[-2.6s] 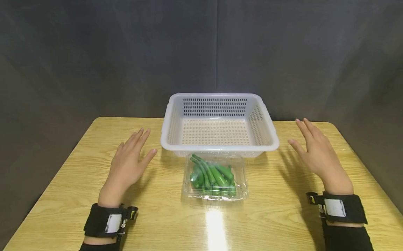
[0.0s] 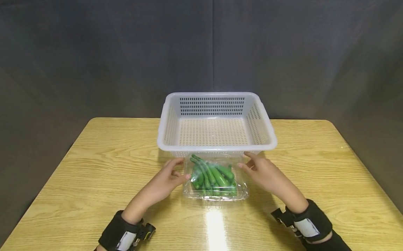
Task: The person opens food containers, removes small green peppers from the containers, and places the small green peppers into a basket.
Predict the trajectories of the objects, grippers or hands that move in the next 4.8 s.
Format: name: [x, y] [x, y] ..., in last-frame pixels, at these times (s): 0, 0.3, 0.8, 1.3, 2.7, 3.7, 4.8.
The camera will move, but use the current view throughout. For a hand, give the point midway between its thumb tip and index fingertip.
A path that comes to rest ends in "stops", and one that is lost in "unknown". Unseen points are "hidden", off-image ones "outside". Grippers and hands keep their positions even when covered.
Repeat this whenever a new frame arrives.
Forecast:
left hand: [189, 164] [192, 165] [195, 173] [198, 187] [198, 186] [196, 182] [197, 183]

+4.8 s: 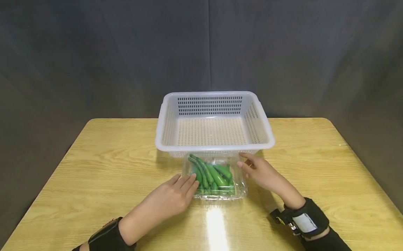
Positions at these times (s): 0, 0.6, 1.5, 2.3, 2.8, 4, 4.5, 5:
left hand: [195, 182] [199, 182] [216, 184] [232, 186] [238, 186] [241, 186] [239, 182] [238, 181]

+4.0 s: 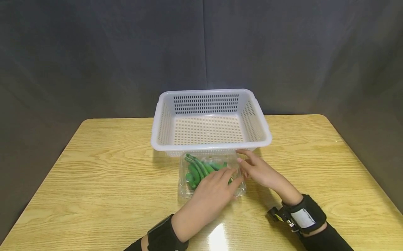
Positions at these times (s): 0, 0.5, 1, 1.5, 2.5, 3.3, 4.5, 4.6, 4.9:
left hand: [238, 184] [236, 181] [236, 180] [238, 177] [243, 182] [243, 183] [241, 181] [241, 181] [241, 177]

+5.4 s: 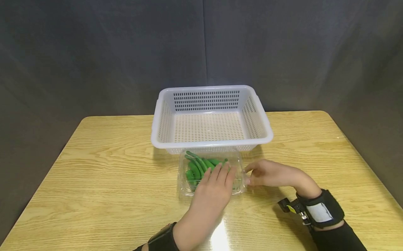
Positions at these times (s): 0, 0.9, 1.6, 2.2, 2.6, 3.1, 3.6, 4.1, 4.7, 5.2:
clear plastic clamshell container: [212, 172] [212, 177] [215, 185] [212, 190] [210, 191] [207, 190] [206, 188] [207, 186] [205, 184] [205, 182]
left hand: [227, 172] [216, 166] [215, 170] [191, 162] [177, 164] [165, 169] [155, 183] stops
right hand: [242, 176] [245, 183] [247, 175] [242, 167] [240, 163] [239, 156] [240, 156] stops

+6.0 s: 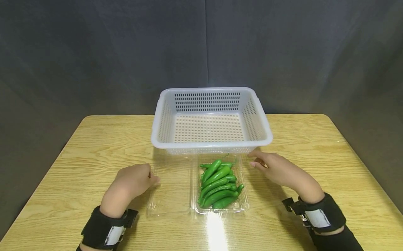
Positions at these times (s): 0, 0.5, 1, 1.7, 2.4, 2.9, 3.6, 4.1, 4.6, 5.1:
left hand: [158, 179] [177, 167] [199, 176] [201, 185] unknown
right hand: [247, 158] [244, 156] [229, 164] [218, 181] [214, 184] [214, 185] [214, 183] [213, 180] [216, 177] [219, 182]

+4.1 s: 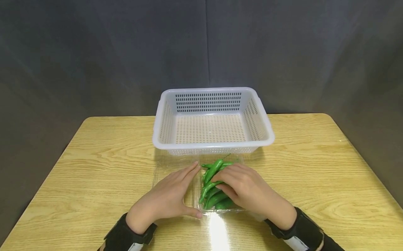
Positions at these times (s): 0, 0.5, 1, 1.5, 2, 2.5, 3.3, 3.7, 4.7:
bunch of slender green peppers: [217, 186] [220, 184] [221, 188] [221, 189] [221, 189] [221, 188] [222, 181] [225, 170] [227, 136]
right hand: [215, 181] [218, 177] [220, 183] [221, 187] [222, 187] [221, 185] [222, 177] [224, 166] [225, 134]

